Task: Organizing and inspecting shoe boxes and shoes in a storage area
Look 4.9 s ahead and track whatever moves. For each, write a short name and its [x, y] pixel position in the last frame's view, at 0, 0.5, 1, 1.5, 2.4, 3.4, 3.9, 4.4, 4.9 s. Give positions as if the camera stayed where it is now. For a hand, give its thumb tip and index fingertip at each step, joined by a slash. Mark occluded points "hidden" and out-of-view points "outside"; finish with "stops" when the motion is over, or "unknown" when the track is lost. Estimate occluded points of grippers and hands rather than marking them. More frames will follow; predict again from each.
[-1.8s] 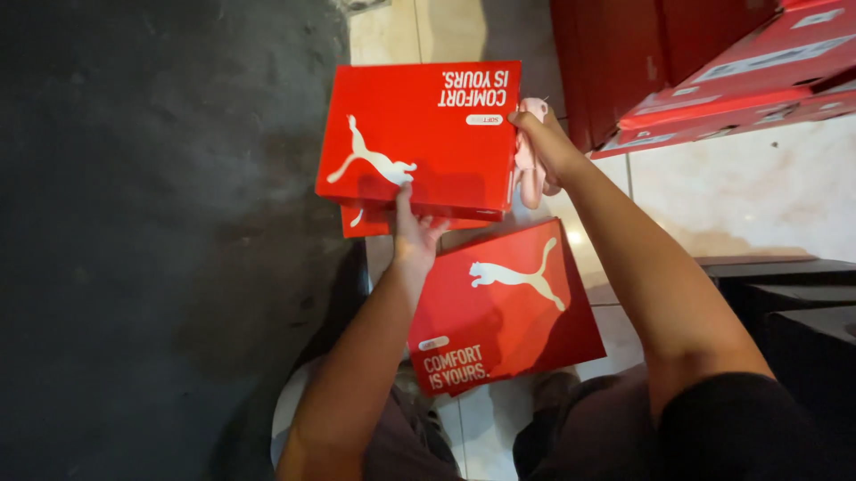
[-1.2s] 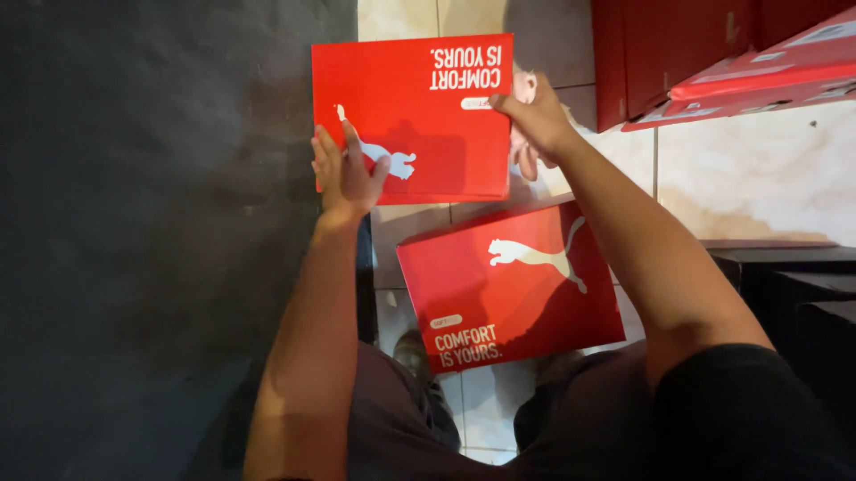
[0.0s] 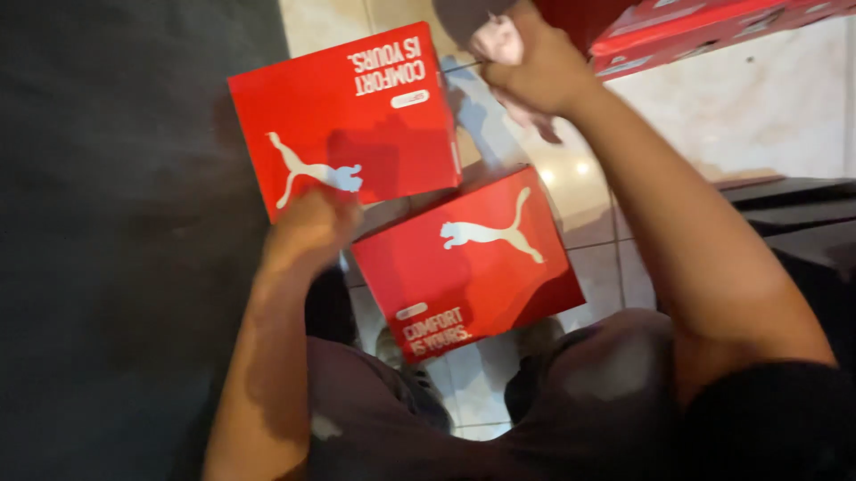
red Puma shoe box: [469, 263] [483, 256] [501, 277] [536, 269] [292, 193] [277, 169] [262, 160] [269, 50] [269, 50]
red Puma shoe box: hidden hidden [468, 254] [468, 254] [468, 254] [468, 254] [468, 254] [468, 254] [483, 234]
pink cloth: [511, 67] [617, 252] [631, 282] [716, 244] [519, 110] [448, 123] [447, 126] [530, 181] [580, 249]
left hand: [355, 205]/[345, 218] [411, 249]/[390, 221] [460, 252]/[448, 216] [456, 260]/[471, 198] [322, 207]/[290, 192] [367, 171]/[362, 196] [354, 174]/[357, 189] [450, 236]/[434, 212] [427, 201]/[431, 169]
right hand: [494, 81]/[506, 38] [577, 237]/[584, 246] [612, 285]/[608, 277] [689, 264]/[665, 241] [505, 119]/[509, 114] [398, 120]/[426, 106] [396, 122]/[436, 111] [501, 164]/[508, 174] [547, 242]/[546, 216]

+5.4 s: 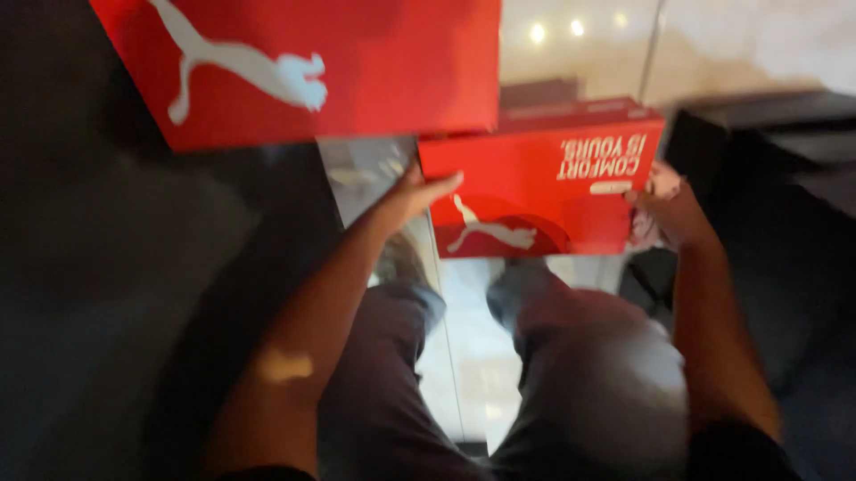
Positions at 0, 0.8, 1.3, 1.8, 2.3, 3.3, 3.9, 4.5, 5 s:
red Puma shoe box: [538, 187] [434, 133] [365, 89] [360, 98] stops
pink cloth: [655, 200] [603, 151] [527, 102] [507, 183] [536, 229] outside outside outside outside
left hand: [467, 170]/[446, 150] [309, 112]/[246, 113] [348, 134]/[298, 95] [331, 143]/[289, 107] [422, 170]/[397, 110] [404, 364]/[411, 345] outside outside outside
right hand: [623, 203]/[630, 172] [548, 131]/[567, 84] [500, 86]/[520, 37] [532, 151]/[518, 141] [556, 196]/[542, 199] outside outside outside outside

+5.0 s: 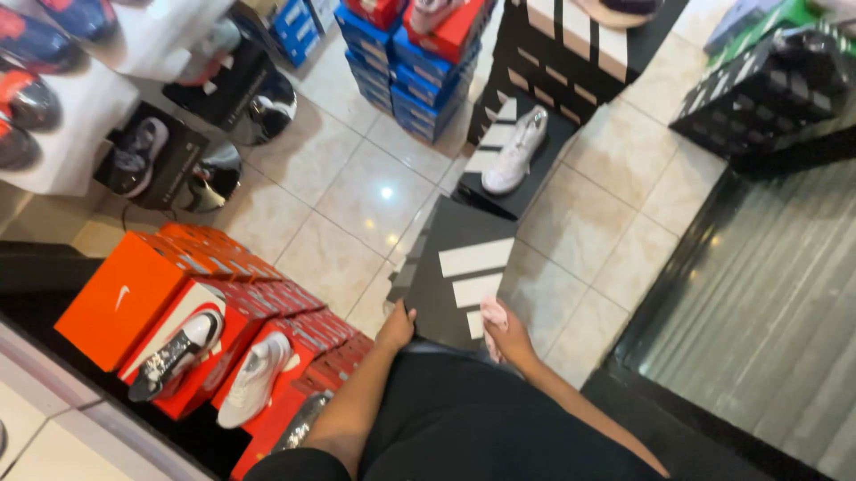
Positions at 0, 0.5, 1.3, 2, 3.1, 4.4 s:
pink cloth: [494, 321] [489, 292] [443, 278] [364, 150] [370, 50] outside
pink Nike sneaker: [433, 13] [433, 13] [433, 13] outside [342, 104] outside
left hand: [412, 309]/[402, 298] [410, 306]/[405, 290] [360, 173]/[364, 174] [428, 7]/[420, 2] [320, 90]/[359, 65] outside
right hand: [478, 322]/[491, 300] [478, 297]/[483, 295] [433, 282]/[447, 273] [371, 147]/[364, 149] [347, 49]/[364, 44] outside

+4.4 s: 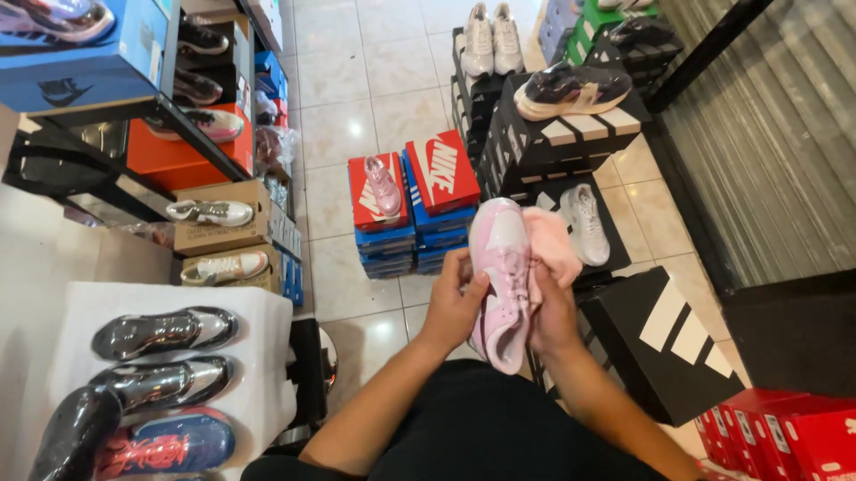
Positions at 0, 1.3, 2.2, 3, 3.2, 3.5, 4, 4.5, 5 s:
pink cloth: [551, 247] [503, 232] [560, 271] [523, 208] [446, 279] [476, 246] [424, 239] [363, 298] outside
pink Nike sneaker: [500, 281] [485, 269] [523, 240] [496, 274] [427, 233] [425, 265] [372, 254] [285, 345] outside
left hand: [486, 277]/[484, 251] [456, 241]/[467, 223] [515, 264]/[491, 212] [500, 286]/[476, 248] [443, 271]/[421, 240] [429, 284]/[410, 248] [393, 273]/[369, 254] [364, 343]/[305, 343] outside
right hand: [546, 262]/[535, 257] [493, 274]/[487, 232] [545, 285]/[550, 256] [502, 241]/[525, 193] [443, 316]/[445, 273] [479, 260]/[462, 256] [410, 250]/[407, 229] [340, 299]/[326, 280] outside

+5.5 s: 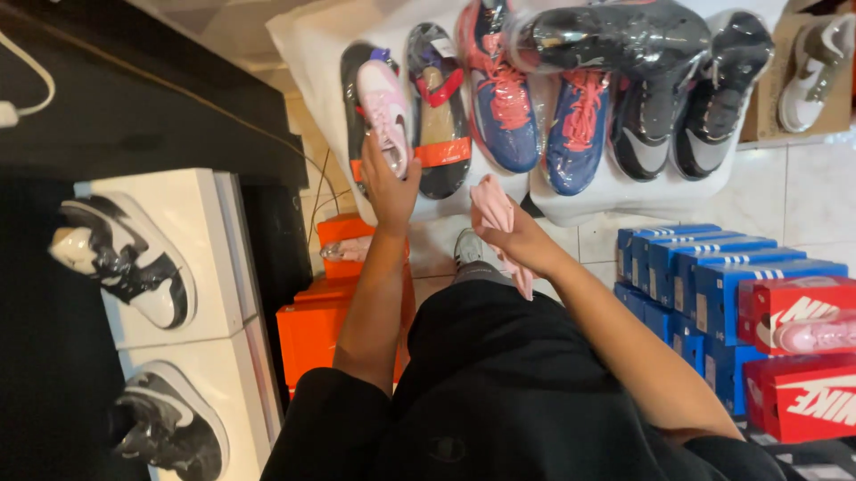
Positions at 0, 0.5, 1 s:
pink cloth: [496, 220] [645, 276] [755, 477]
pink Nike sneaker: [384, 114] [439, 141] hidden
left hand: [420, 160]/[375, 132] [570, 241]/[577, 216] [740, 421]/[757, 411]
right hand: [477, 233]/[485, 200] [627, 295]/[628, 266] [760, 468]/[763, 459]

